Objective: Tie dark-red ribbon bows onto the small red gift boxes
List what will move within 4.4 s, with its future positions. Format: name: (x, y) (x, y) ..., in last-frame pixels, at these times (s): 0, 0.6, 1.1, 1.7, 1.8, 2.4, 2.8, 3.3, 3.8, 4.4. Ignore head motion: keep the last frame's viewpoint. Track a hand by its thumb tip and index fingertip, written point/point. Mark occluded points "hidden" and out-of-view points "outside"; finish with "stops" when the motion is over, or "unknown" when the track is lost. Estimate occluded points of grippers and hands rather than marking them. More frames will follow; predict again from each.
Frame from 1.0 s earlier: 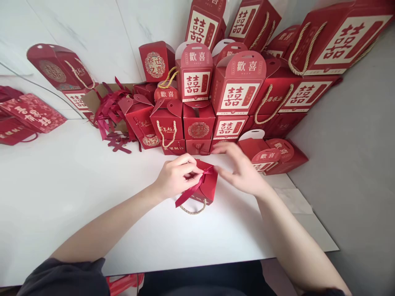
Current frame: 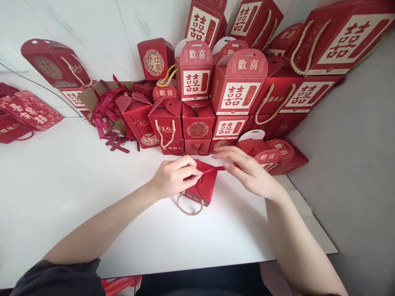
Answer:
dark-red satin ribbon: (207, 172) (207, 173) (206, 172) (205, 176) (204, 176) (203, 177) (202, 179) (199, 181) (198, 177) (192, 179)
left hand: (198, 173)/(199, 175) (198, 173)/(201, 175) (199, 174)/(202, 176) (199, 176)/(197, 171) (198, 178)/(193, 172) (192, 181)/(179, 182) (187, 181)/(178, 184) (176, 194)/(174, 193) (194, 178)/(196, 178) (199, 182)/(203, 177)
right hand: (225, 169)/(214, 161) (218, 172)/(211, 167) (215, 168)/(214, 175) (213, 172)/(216, 172) (213, 172)/(216, 171) (219, 172)/(224, 171) (220, 180)/(234, 185) (216, 177)/(223, 185) (215, 176)/(220, 183) (200, 178)/(192, 179)

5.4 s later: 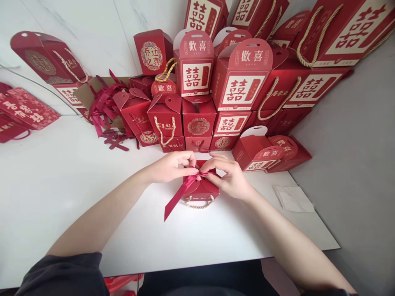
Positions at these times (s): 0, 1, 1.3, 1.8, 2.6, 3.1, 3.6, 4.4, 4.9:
left hand: (200, 171)/(193, 171) (192, 172)/(197, 172) (195, 169)/(197, 176) (197, 172)/(187, 169) (183, 170)/(178, 175) (176, 174)/(182, 188) (180, 169)/(192, 171) (178, 165)/(187, 165) (190, 164)/(182, 173)
right hand: (204, 174)/(203, 176) (204, 176)/(201, 178) (202, 171)/(200, 171) (202, 172)/(202, 173) (217, 172)/(219, 174) (212, 165)/(207, 162) (210, 169)/(211, 170) (209, 169)/(210, 172) (209, 165)/(213, 177)

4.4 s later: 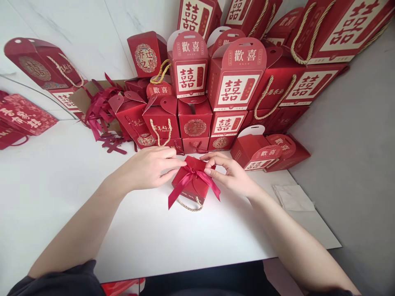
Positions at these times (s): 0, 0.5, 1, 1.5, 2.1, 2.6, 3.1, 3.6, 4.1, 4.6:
left hand: (175, 168)/(184, 167) (187, 167)/(180, 176) (189, 167)/(177, 176) (190, 169)/(180, 178) (193, 167)/(181, 179) (193, 186)/(183, 178) (195, 187)/(180, 177) (188, 170)/(178, 177) (189, 171)/(177, 178) (191, 166)/(174, 175)
right hand: (206, 171)/(208, 174) (206, 167)/(211, 179) (208, 165)/(211, 176) (208, 174)/(204, 175) (210, 174)/(224, 187) (213, 164)/(210, 163) (208, 169)/(214, 178) (209, 169)/(215, 179) (204, 178)/(204, 169) (207, 178)/(219, 193)

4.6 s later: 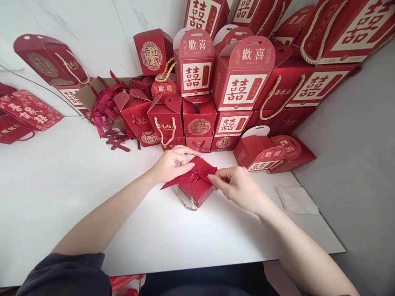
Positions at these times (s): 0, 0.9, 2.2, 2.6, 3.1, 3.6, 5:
small red gift box with gold rope handle: (196, 183) (198, 184) (203, 189) (200, 190) (184, 186) (183, 188) (186, 190)
dark-red satin ribbon: (197, 174) (198, 175) (202, 184) (192, 190) (185, 177) (186, 179) (185, 183)
left hand: (194, 164)/(178, 173) (183, 160)/(170, 165) (187, 211)/(174, 215) (186, 184)/(186, 182) (181, 177)/(163, 187) (182, 181)/(160, 185) (173, 208)/(179, 162)
right hand: (210, 177)/(222, 192) (228, 159)/(218, 161) (213, 162)/(212, 175) (202, 214)/(200, 195) (194, 208)/(192, 207) (222, 206)/(220, 204) (217, 187)/(221, 192)

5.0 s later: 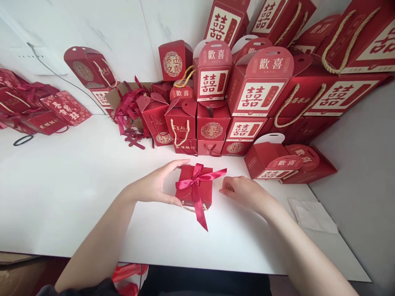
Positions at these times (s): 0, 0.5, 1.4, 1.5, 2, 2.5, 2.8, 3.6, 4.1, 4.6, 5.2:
small red gift box with gold rope handle: (195, 187) (107, 160) (51, 138) (51, 138) (51, 138) (51, 138) (51, 138) hidden hidden hidden hidden
dark-red satin ribbon: (196, 180) (92, 148) (36, 124) (36, 124) (36, 124) (36, 124) (36, 124) hidden hidden hidden hidden
red double-happiness gift box with rounded flaps: (270, 162) (270, 162) (270, 162) (270, 162) (265, 160) (219, 179) (219, 179) (225, 179) (225, 179) (227, 188) (221, 189)
dark-red satin ribbon: hidden hidden hidden hidden (125, 121) (135, 135) (134, 145) (222, 182) (263, 215) (226, 222) (235, 209)
left hand: (181, 204)/(190, 161) (94, 168)/(71, 155) (106, 142)/(95, 138) (107, 140)/(93, 136) (132, 126)/(130, 116) (142, 122)/(137, 124) (144, 125)/(142, 130) (215, 205)/(221, 185) (213, 223)/(212, 201) (212, 202)/(221, 206) (210, 206)/(211, 205)
right hand: (225, 190)/(228, 195) (223, 192)/(227, 197) (219, 190)/(220, 192) (222, 181)/(220, 183) (268, 165)/(260, 164) (211, 190)/(206, 187) (216, 193)/(210, 188) (237, 166)/(235, 158) (290, 147)/(294, 144) (230, 181)/(220, 187) (238, 176)/(227, 179)

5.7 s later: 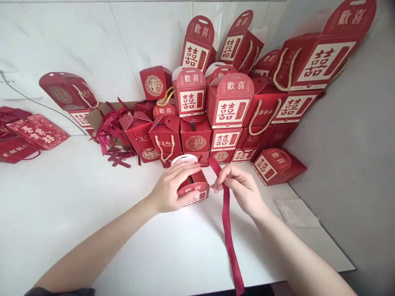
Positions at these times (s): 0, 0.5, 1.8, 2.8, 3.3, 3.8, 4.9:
dark-red satin ribbon: (226, 218) (216, 230) (211, 234) (202, 219) (202, 215) (203, 214) (197, 197)
left hand: (196, 190)/(201, 172) (191, 187)/(202, 174) (184, 171)/(196, 182) (181, 161)/(185, 150) (180, 162)/(182, 164) (181, 164)/(181, 171) (120, 132)/(118, 137)
right hand: (223, 177)/(220, 184) (205, 207)/(194, 216) (199, 203)/(187, 209) (197, 163)/(190, 164) (189, 161)/(185, 166) (189, 161)/(183, 166) (203, 224)/(198, 221)

